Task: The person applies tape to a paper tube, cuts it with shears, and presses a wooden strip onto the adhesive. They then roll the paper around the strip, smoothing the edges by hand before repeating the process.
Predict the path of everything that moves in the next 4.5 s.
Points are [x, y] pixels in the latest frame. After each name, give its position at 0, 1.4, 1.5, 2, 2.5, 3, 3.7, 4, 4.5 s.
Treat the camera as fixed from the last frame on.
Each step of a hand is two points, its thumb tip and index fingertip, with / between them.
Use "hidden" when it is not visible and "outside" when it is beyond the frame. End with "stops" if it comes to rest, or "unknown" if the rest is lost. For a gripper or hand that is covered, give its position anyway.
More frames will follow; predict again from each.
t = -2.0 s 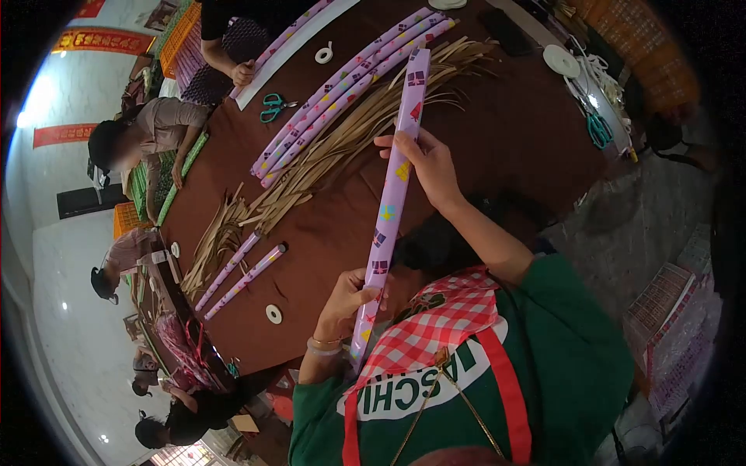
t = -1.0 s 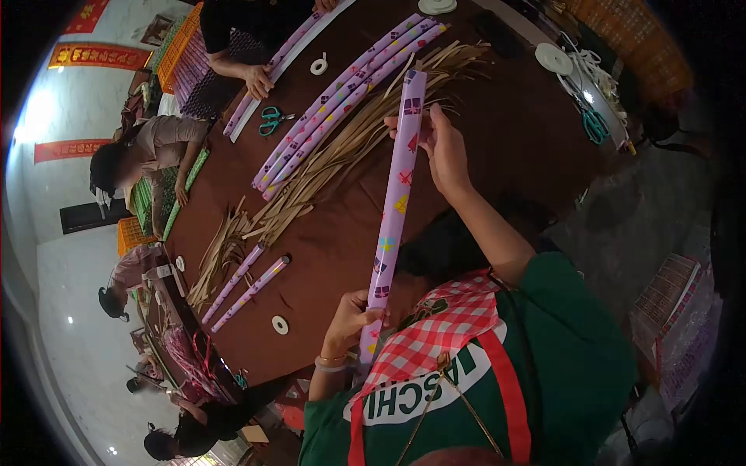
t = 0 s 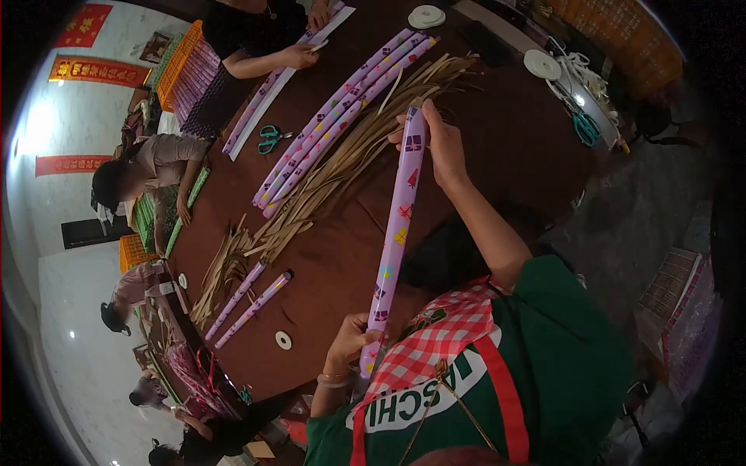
purple patterned paper tube: [390, 262] [369, 262] [367, 265] [364, 272] [361, 277] [359, 273] [360, 276] [358, 277] [262, 270]
left hand: [381, 335]/[387, 327] [375, 318]/[384, 310] [372, 314]/[384, 306] [369, 307]/[380, 301] [364, 300]/[378, 292] [363, 297]/[375, 290] [355, 310]/[374, 301] [352, 296]/[372, 290] [249, 258]/[263, 248]
right hand: [432, 102]/[400, 122] [372, 209]/[364, 200] [370, 237]/[361, 217] [360, 256]/[355, 236] [358, 258]/[353, 255] [352, 261]/[348, 245] [382, 151]/[368, 171] [365, 198]/[361, 204] [360, 267]/[349, 259]

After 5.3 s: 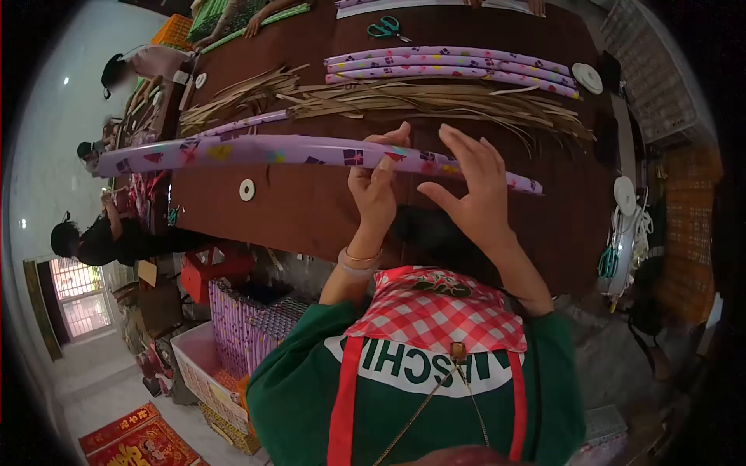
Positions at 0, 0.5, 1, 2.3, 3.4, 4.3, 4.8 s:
purple patterned paper tube: [344, 153] [374, 172] [372, 175] [369, 171] [402, 186] [410, 193] [391, 198]
left hand: [389, 155]/[387, 136] [411, 183]/[416, 166] [410, 185]/[412, 167] [370, 167]/[373, 152] [368, 178]/[371, 162] [353, 185]/[358, 168] [336, 191]/[338, 176]
right hand: [424, 189]/[447, 133] [435, 197]/[439, 172] [431, 184]/[430, 170] [458, 225]/[476, 185] [454, 217]/[443, 195] [477, 207]/[474, 185] [486, 214]/[482, 195]

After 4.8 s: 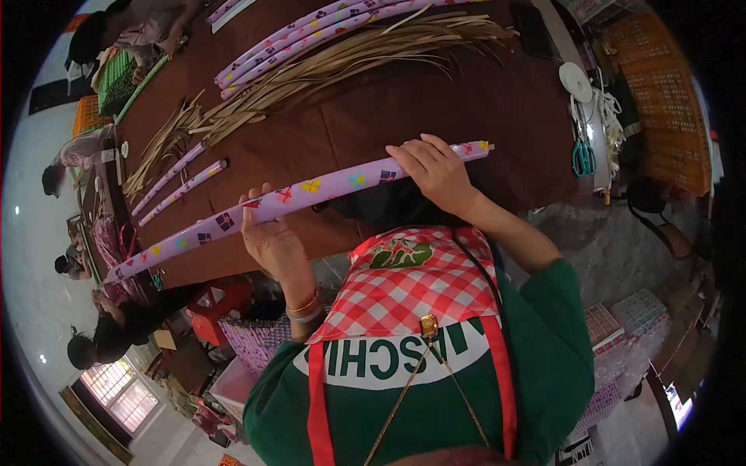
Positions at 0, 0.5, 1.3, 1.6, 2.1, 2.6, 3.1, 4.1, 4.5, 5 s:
purple patterned paper tube: [297, 196] [264, 219] [269, 225] [274, 220] [268, 227] [267, 229] [258, 225] [283, 193] [284, 193] [289, 193]
left hand: [244, 215]/[243, 197] [222, 236]/[220, 216] [206, 234]/[209, 221] [207, 233]/[211, 219] [202, 240]/[206, 231] [206, 245]/[206, 228] [222, 238]/[216, 223] [338, 188]/[321, 168] [313, 187]/[301, 173] [297, 196]/[290, 180]
right hand: [411, 163]/[395, 147] [431, 165]/[426, 157] [487, 186]/[443, 159] [449, 213]/[436, 179] [458, 180]/[436, 178] [462, 167]/[442, 165] [353, 220]/[329, 192] [408, 179]/[403, 162] [433, 182]/[425, 163] [447, 182]/[439, 165]

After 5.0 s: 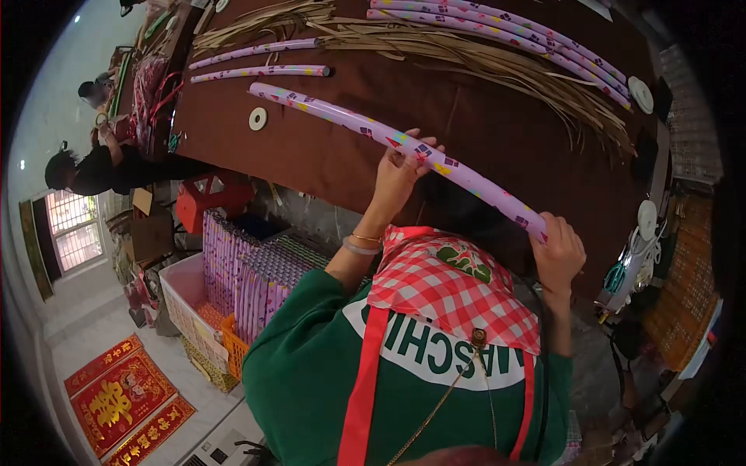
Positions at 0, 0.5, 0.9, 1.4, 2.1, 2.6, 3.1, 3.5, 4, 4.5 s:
purple patterned paper tube: [408, 144] [402, 150] [406, 150] [386, 162] [279, 165] [239, 121] [241, 86] [247, 78] stops
left hand: [415, 152]/[411, 133] [431, 163]/[430, 152] [404, 143]/[426, 148] [411, 167]/[411, 151] [258, 166]/[265, 151] [236, 121]/[246, 112] [248, 85]/[250, 85] [243, 79]/[245, 81] [269, 74]/[263, 79] [280, 94]/[277, 90]
right hand: [540, 231]/[548, 216] [539, 232]/[547, 216] [537, 231]/[545, 217] [527, 222]/[535, 206] [430, 184]/[432, 157] [359, 147]/[361, 122] [320, 91]/[324, 79] [324, 87]/[330, 71] [320, 75]/[328, 65] [287, 89]/[295, 107]

